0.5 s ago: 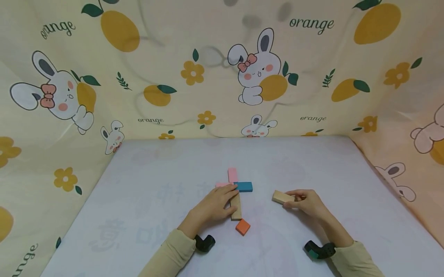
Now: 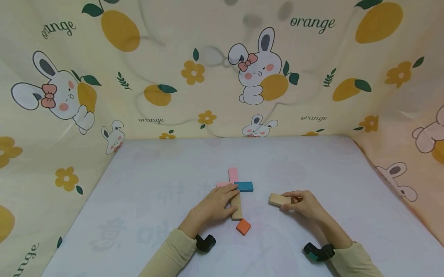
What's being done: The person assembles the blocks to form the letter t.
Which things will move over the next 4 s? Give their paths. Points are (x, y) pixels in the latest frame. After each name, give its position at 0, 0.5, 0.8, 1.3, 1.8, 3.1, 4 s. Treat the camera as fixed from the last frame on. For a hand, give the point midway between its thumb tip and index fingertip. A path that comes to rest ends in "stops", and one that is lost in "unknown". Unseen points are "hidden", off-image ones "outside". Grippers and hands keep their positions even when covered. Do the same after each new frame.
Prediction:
short natural wood block: (280, 201) (271, 205) (270, 207) (267, 211) (266, 213) (264, 221) (264, 226)
right hand: (287, 201) (278, 206) (277, 208) (273, 211) (272, 214) (271, 222) (270, 225)

